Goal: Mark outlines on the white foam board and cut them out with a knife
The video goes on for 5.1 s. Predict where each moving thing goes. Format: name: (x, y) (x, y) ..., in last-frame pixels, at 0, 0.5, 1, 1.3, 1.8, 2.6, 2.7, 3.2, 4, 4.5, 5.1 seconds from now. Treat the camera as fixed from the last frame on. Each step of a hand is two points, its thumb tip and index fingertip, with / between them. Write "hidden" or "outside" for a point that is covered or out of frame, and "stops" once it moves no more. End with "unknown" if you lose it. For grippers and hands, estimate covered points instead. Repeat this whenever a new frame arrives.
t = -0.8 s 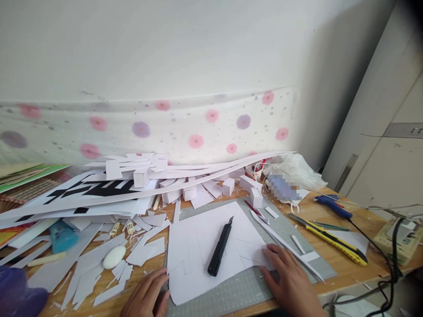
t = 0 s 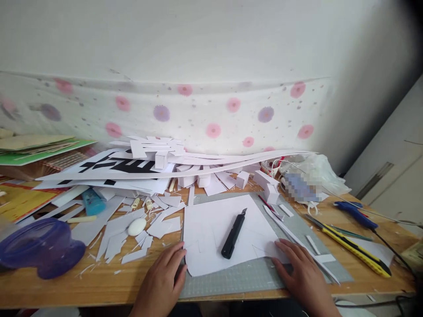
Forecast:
white foam board with drawn outlines: (225, 233) (226, 234) (216, 229) (220, 227) stops
black utility knife: (233, 235) (233, 235) (233, 235) (236, 237) (315, 242) (297, 240) (297, 239) (298, 245) (305, 233) (319, 235) (326, 237)
left hand: (182, 264)/(187, 253) (188, 270)/(189, 256) (203, 265)/(207, 249) (211, 269)/(216, 252) (250, 269)/(255, 251) (256, 270)/(258, 245) (257, 271)/(258, 245) (242, 255)/(256, 246) (236, 251)/(255, 247) (235, 249)/(255, 247) (235, 255)/(254, 247)
right hand: (274, 260)/(275, 244) (277, 249)/(275, 235) (255, 227)/(237, 218) (244, 222)/(240, 223) (288, 240)/(291, 231) (271, 240)/(271, 234) (271, 239)/(271, 234) (273, 243)/(270, 237) (282, 242)/(278, 237) (296, 246)/(291, 241) (303, 250)/(300, 250)

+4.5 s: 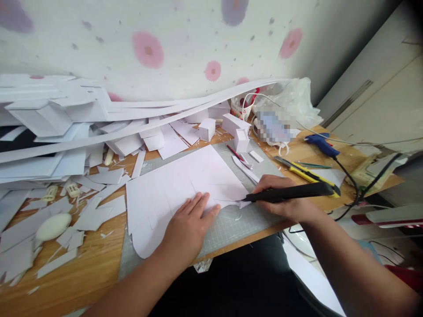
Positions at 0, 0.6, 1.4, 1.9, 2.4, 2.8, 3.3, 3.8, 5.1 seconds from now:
white foam board with drawn outlines: (182, 192) (182, 192) (182, 192) (182, 192) (182, 192) (178, 189) (179, 189) (177, 187) (172, 187)
black utility knife: (288, 193) (297, 197) (284, 215) (188, 164) stops
left hand: (194, 217)/(218, 207) (195, 221)/(217, 207) (203, 215)/(218, 200) (198, 224)/(206, 223) (202, 216)/(204, 204) (198, 215)/(206, 209) (198, 212)/(206, 206) (187, 207)/(203, 193) (185, 209)/(202, 194)
right hand: (259, 201)/(254, 197) (266, 204)/(263, 204) (255, 192)/(248, 187) (223, 178)/(217, 171) (223, 212)/(222, 200) (219, 207)/(220, 201) (220, 201)/(220, 200) (220, 199)/(219, 199) (219, 193)/(221, 197)

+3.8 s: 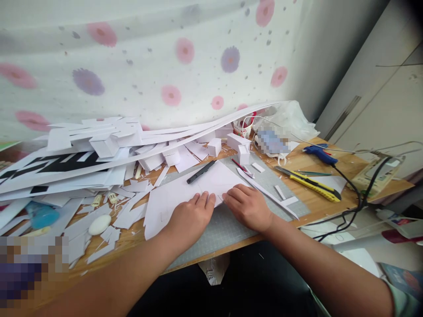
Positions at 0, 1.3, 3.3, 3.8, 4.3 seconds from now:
white foam board with drawn outlines: (192, 194) (188, 193) (187, 207) (183, 211) (161, 193)
black utility knife: (201, 172) (201, 172) (201, 172) (206, 182) (279, 186)
small jagged white foam offcut: hidden (223, 197) (231, 219) stops
left hand: (200, 207)/(213, 197) (198, 210)/(212, 199) (202, 218)/(206, 233) (204, 223)/(207, 237) (186, 213)/(194, 222)
right hand: (226, 200)/(225, 201) (225, 195)/(227, 200) (226, 210)/(223, 212) (194, 175)/(206, 180) (279, 198)/(283, 163)

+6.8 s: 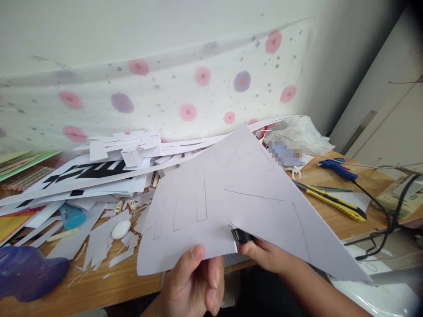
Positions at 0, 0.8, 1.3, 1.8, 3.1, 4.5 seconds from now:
white foam board with drawn outlines: (221, 201) (205, 198) (200, 196) (199, 197) (180, 196) (194, 194)
black utility knife: (242, 236) (234, 231) (230, 231) (233, 233) (253, 216) (250, 213)
left hand: (202, 243)/(214, 293) (197, 241)/(215, 267) (206, 225)/(210, 254) (209, 228)/(215, 253) (212, 211)/(215, 225) (221, 217)/(227, 241)
right hand: (240, 247)/(224, 217) (230, 244)/(218, 226) (226, 252)/(219, 229) (231, 246)/(222, 219) (254, 226)/(236, 213) (251, 221)/(232, 200)

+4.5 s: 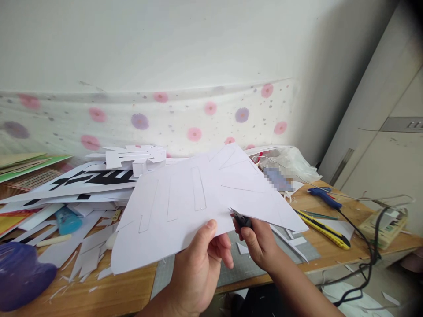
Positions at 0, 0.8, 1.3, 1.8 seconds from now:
white foam board with drawn outlines: (202, 201) (208, 198) (206, 191) (197, 196)
black utility knife: (243, 221) (246, 223) (240, 233) (235, 221)
left hand: (220, 219)/(224, 240) (228, 225)/(234, 250) (214, 220)/(220, 244) (213, 219)/(219, 240)
right hand: (244, 230)/(229, 213) (243, 230)/(232, 226) (242, 246)/(226, 236) (236, 231)/(225, 217)

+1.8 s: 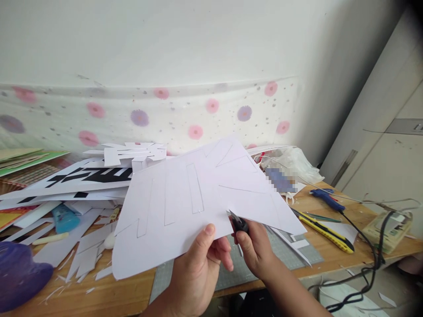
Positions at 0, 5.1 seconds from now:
white foam board with drawn outlines: (200, 198) (185, 203)
black utility knife: (239, 225) (274, 252)
left hand: (217, 223)/(223, 246) (209, 227)/(214, 232)
right hand: (240, 235)/(228, 219) (257, 212)/(251, 209)

